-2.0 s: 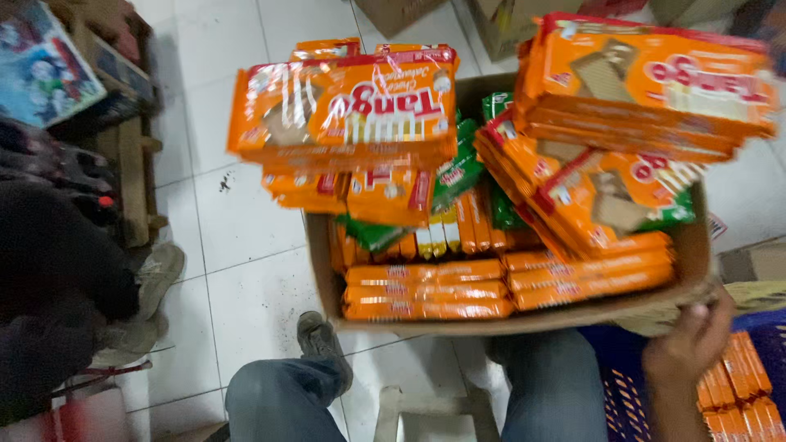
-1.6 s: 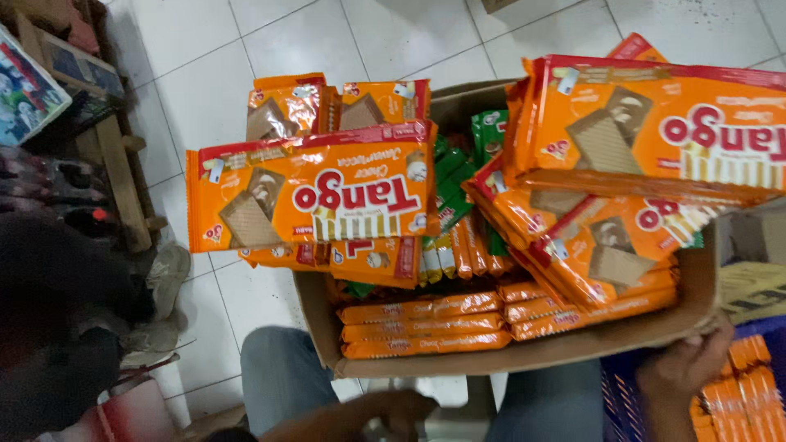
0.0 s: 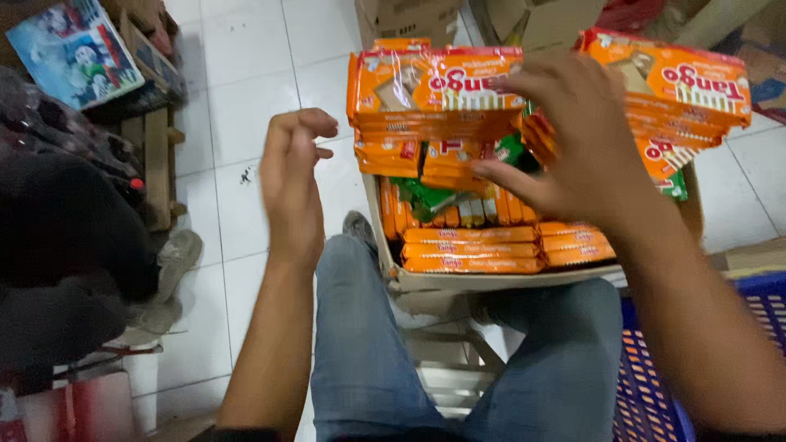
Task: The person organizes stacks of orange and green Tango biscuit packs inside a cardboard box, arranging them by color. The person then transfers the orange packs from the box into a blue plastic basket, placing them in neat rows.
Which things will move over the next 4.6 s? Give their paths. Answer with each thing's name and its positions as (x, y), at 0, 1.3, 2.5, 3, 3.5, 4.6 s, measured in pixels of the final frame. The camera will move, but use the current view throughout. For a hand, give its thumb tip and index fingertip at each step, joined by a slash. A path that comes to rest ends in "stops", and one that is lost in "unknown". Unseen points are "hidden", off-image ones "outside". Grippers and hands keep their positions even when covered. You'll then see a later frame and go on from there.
stack of orange Tango packs: (388, 150) (391, 108) (656, 240) (501, 237) stops
stack of orange Tango packs: (461, 160) (465, 104) hidden (645, 249) (648, 238) hidden
stack of green Tango packs: hidden hidden (465, 108) (465, 108) (435, 111) (378, 141)
left hand: (303, 144)/(328, 147) (379, 158)/(364, 136) (548, 209)/(545, 140) (445, 214)/(458, 179) (399, 183)/(401, 134) (388, 207)/(379, 193)
right hand: (479, 172)/(495, 91) (421, 143)/(468, 80) (707, 309)/(693, 204) (694, 282)/(662, 222) (608, 192)/(594, 160) (380, 157)/(370, 129)

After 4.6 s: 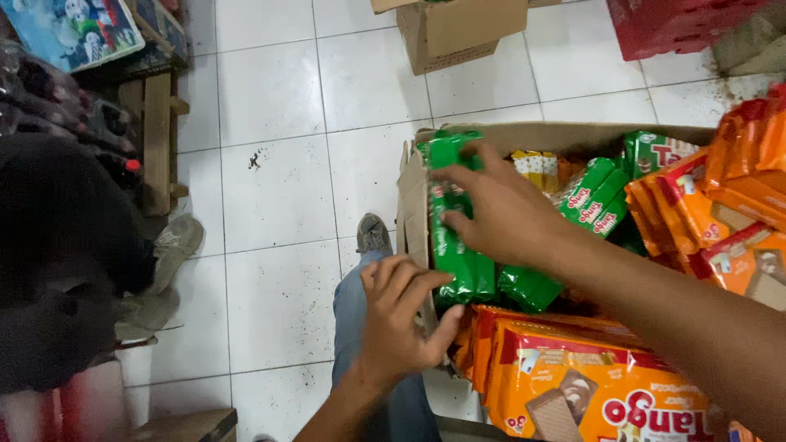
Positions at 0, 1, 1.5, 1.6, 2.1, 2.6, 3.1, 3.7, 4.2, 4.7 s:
stack of orange Tango packs: (614, 390) (614, 390) (614, 390) (614, 390) (614, 390) (614, 390) (614, 390) (606, 391) (766, 375) (586, 400)
stack of green Tango packs: (567, 233) (564, 240) (566, 235) (565, 236) (571, 225) (530, 223) (524, 219) stops
left hand: (462, 311)/(450, 287) (488, 307)/(500, 256) (491, 308)/(502, 259) (489, 308)/(501, 259) (487, 305)/(499, 259) (488, 303)/(503, 259) (498, 303)/(481, 228) (537, 302)/(568, 266) (545, 316)/(556, 288) (595, 395)/(590, 311)
right hand: (448, 225)/(436, 182) (574, 277)/(529, 239) (585, 261)/(542, 247) (588, 265)/(543, 246) (639, 231)/(568, 216) (569, 241)/(515, 226) (533, 266)/(541, 230) outside/(573, 367) outside/(764, 268) outside/(563, 402)

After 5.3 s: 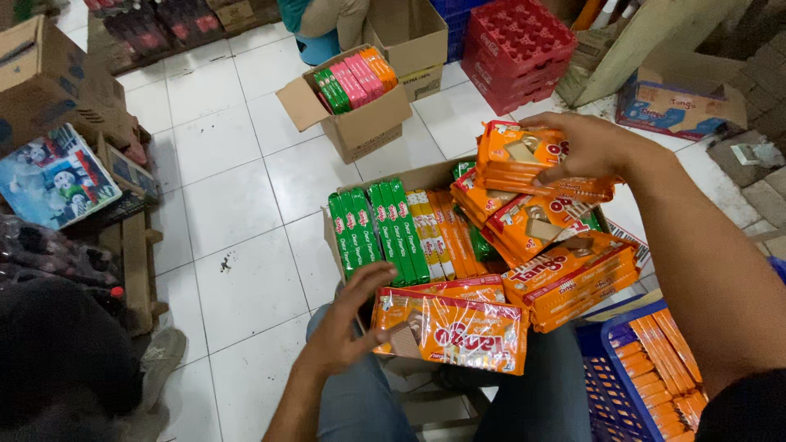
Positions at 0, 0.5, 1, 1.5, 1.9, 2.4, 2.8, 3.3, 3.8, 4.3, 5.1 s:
stack of orange Tango packs: (544, 160) (463, 196) (393, 140) (430, 208) (436, 225) (431, 221) (427, 218) (449, 212) stops
stack of orange Tango packs: (481, 194) (481, 194) (481, 194) (481, 194) (481, 194) (481, 194) (481, 194) (515, 166) (454, 163) (366, 226) (357, 231)
stack of orange Tango packs: (538, 221) (538, 221) (538, 221) (538, 221) (538, 221) (538, 221) (538, 221) (538, 221) (538, 221) (545, 210) (418, 205)
left hand: (388, 337)/(395, 278) (407, 259)/(406, 183) (385, 201)/(355, 166) (347, 233)/(333, 216) (369, 249)/(335, 222) (384, 261)/(337, 221) (380, 258)/(338, 223) (407, 239)/(397, 205) (394, 198)/(403, 184) (367, 227)/(351, 212) (347, 234)/(334, 216)
right hand: (541, 189)/(524, 132) (460, 221)/(432, 167) (411, 144)/(451, 52) (394, 212)/(434, 169) (398, 221)/(434, 198) (408, 203)/(436, 192) (412, 212)/(432, 187) (460, 222)/(461, 167) (459, 187)/(460, 151) (524, 243)/(488, 193) (386, 214)/(437, 170)

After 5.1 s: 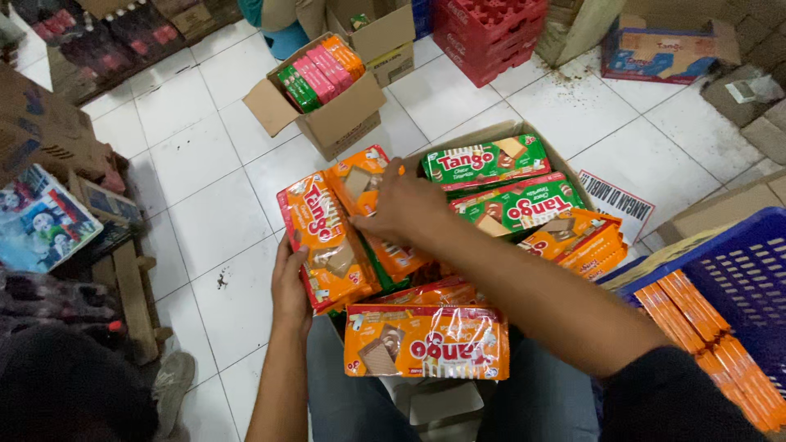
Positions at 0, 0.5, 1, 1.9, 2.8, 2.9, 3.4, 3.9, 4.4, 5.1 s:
stack of orange Tango packs: (325, 243) (312, 240) (313, 239) (313, 241) (310, 214) (310, 214) (310, 214) (310, 214) (310, 214) (316, 244)
stack of green Tango packs: (516, 209) (516, 209) (513, 207) (489, 159) (545, 191) (538, 182) (487, 178) (466, 192) (451, 207) (454, 212)
stack of green Tango packs: (485, 162) (485, 162) (485, 162) (485, 162) (485, 162) (485, 162) (510, 161) (535, 161) (510, 169) (484, 197)
left hand: (310, 252)/(297, 232) (299, 253)/(289, 230) (297, 251)/(289, 231) (298, 253)/(289, 230) (505, 235)/(528, 167) (503, 223)/(525, 165) (445, 191)/(509, 173) (452, 209)/(497, 208) (435, 223)/(472, 217) (323, 243)/(292, 227)
right hand: (346, 225)/(398, 168) (441, 195)/(428, 169) (491, 247)/(455, 205) (494, 148)/(528, 113) (552, 176)/(550, 175) (573, 143)/(548, 154) (501, 181)/(485, 158) (522, 150)/(516, 148) (500, 157)/(501, 159) (465, 193)/(482, 159)

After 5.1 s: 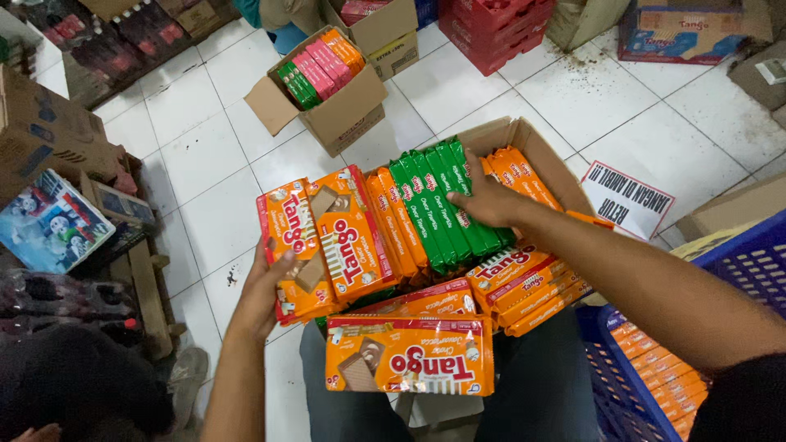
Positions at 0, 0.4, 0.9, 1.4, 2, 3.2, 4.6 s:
stack of orange Tango packs: (531, 280) (531, 280) (531, 280) (531, 280) (531, 280) (581, 246) (549, 267)
stack of orange Tango packs: (295, 252) (257, 258) (450, 109) (507, 175) stops
left hand: (298, 253)/(271, 234) (247, 274)/(205, 250) (446, 188)/(375, 96) (391, 223)/(374, 186) (391, 218)/(377, 186) stops
right hand: (449, 196)/(469, 158) (459, 162)/(485, 115) (448, 147)/(485, 77) (481, 173)/(518, 139) (481, 186)/(512, 140) (585, 232)/(648, 206) (548, 301)/(511, 257)

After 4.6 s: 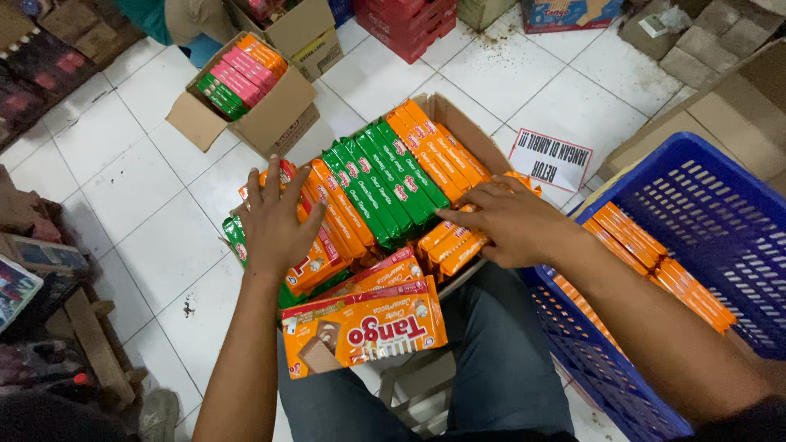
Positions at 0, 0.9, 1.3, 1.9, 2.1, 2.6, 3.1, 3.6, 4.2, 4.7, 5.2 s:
stack of orange Tango packs: (375, 275) (375, 275) (375, 275) (375, 275) (375, 275) (375, 275) (369, 299) (366, 308) (370, 304) (371, 309) (368, 310)
stack of orange Tango packs: (365, 327) (365, 327) (365, 327) (450, 254) (542, 190) (520, 201) (516, 202) (517, 203) (518, 203) (511, 206) (456, 119)
stack of orange Tango packs: (476, 227) (476, 233) (442, 275) stops
stack of orange Tango packs: (298, 231) (298, 231) (298, 232) (295, 235) (287, 243) (294, 220) (293, 226) stops
left hand: (323, 208)/(309, 180) (323, 207)/(308, 179) (323, 209)/(309, 181) (327, 216)/(306, 183) (319, 232)/(256, 190) (301, 268)/(310, 189) (385, 323)/(361, 284) (391, 335)/(366, 287) (414, 323)/(400, 256) (447, 317)/(402, 245) (462, 292)/(443, 243)
right hand: (484, 259)/(445, 226) (495, 262)/(450, 235) (460, 319)/(419, 253) (487, 306)/(479, 234) (564, 259)/(573, 186) (534, 256)/(553, 190) (524, 263)/(548, 202) (528, 259)/(554, 199) (530, 258)/(555, 197) (521, 263)/(550, 201) (462, 160)/(486, 113)

